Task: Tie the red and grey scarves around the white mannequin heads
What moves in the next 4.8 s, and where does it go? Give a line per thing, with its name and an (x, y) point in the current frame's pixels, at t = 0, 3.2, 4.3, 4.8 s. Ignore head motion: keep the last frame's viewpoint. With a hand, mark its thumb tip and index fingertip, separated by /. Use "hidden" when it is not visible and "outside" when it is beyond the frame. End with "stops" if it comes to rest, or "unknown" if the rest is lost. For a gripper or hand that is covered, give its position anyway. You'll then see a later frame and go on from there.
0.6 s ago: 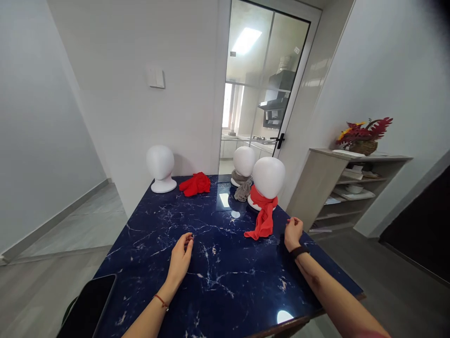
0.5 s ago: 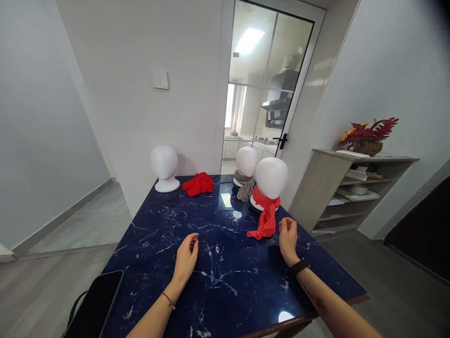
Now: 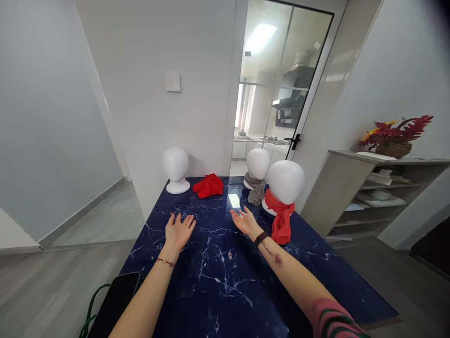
white mannequin head: (176, 169) hidden (211, 209) (210, 211)
bright red scarf: (209, 186) (238, 220) (248, 226) (277, 248)
right hand: (242, 208)/(239, 209) (251, 233)/(254, 230) (249, 218)/(246, 218) (300, 237)/(289, 238)

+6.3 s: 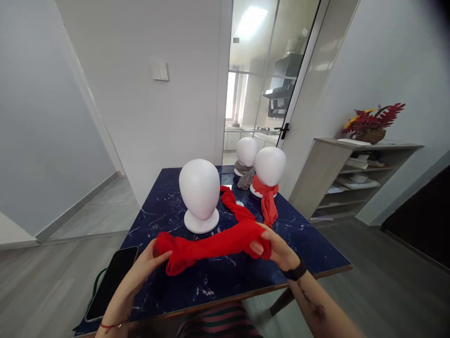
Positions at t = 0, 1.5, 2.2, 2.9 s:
bright red scarf: (221, 243) (209, 155) (221, 219) (201, 238)
left hand: (169, 250)/(164, 239) (159, 179)/(164, 174) unknown
right hand: (253, 233)/(247, 238) (227, 152)/(225, 156) (223, 229)/(219, 226) (217, 225)/(214, 229)

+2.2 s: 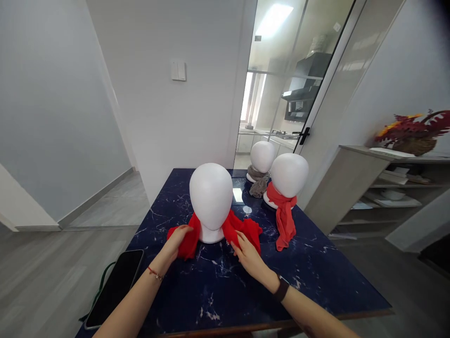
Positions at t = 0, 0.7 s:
bright red scarf: (232, 230) (208, 249)

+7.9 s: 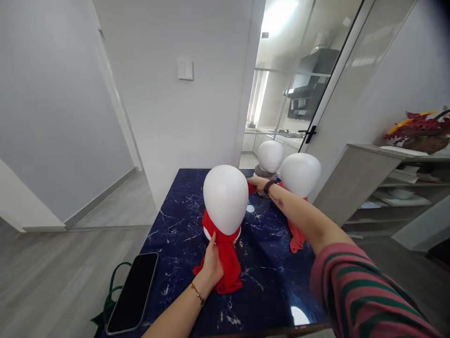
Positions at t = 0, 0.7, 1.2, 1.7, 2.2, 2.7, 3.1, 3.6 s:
bright red scarf: (225, 253) (236, 268) (229, 273) (228, 273) (228, 264) (228, 262) (229, 257) (234, 261)
left hand: (217, 232)/(232, 233) (229, 241)/(236, 240) (214, 248)/(220, 248) (225, 266)/(240, 263) (216, 276)/(219, 269) (205, 264)/(201, 260) (201, 256)/(201, 251) (230, 249)/(231, 242)
right hand: (244, 179)/(242, 184) (239, 263)/(233, 259) (233, 252)/(229, 253) (232, 249)/(231, 262) (231, 269)/(230, 256) (232, 254)/(229, 249) (235, 239)/(238, 247) (232, 246)/(233, 246)

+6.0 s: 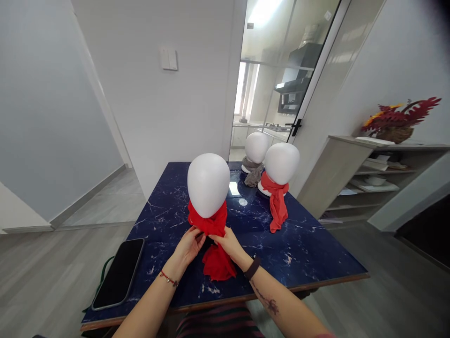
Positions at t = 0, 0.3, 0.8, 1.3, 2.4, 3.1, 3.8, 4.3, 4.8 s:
bright red scarf: (214, 237) (214, 236) (213, 238) (210, 238) (208, 230) (211, 235) (205, 250) (206, 249) (207, 242)
left hand: (202, 229)/(199, 225) (207, 230)/(203, 227) (209, 242)/(208, 234) (198, 240)/(193, 251) (194, 229)/(191, 227) unknown
right hand: (208, 235)/(212, 233) (212, 231)/(214, 234) (215, 227)/(219, 224) (210, 224)/(210, 226) (212, 224)/(215, 224) (213, 228)/(218, 225) (202, 282)/(205, 267) (230, 215)/(229, 210) (225, 210)/(223, 207)

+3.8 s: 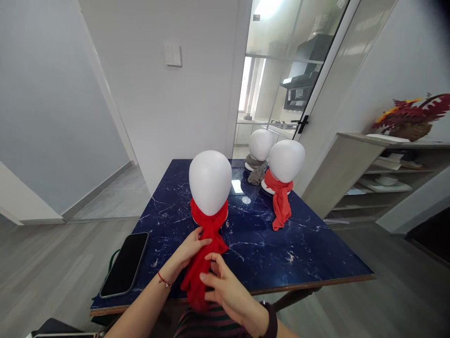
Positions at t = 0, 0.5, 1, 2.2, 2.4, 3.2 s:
white mannequin head: (210, 186) (210, 186) (210, 181) (331, 195) (325, 193) hidden
bright red scarf: (207, 246) (208, 244) (210, 238) (333, 244) (330, 242) hidden
left hand: (214, 237)/(214, 233) (186, 218)/(192, 215) (194, 209)/(197, 208) (218, 247)/(220, 245) (217, 248)/(220, 246) (216, 252)/(220, 251)
right hand: (203, 276)/(206, 262) (233, 212)/(231, 207) (228, 207)/(226, 204) (338, 227)/(335, 224) (331, 223)/(328, 220) unknown

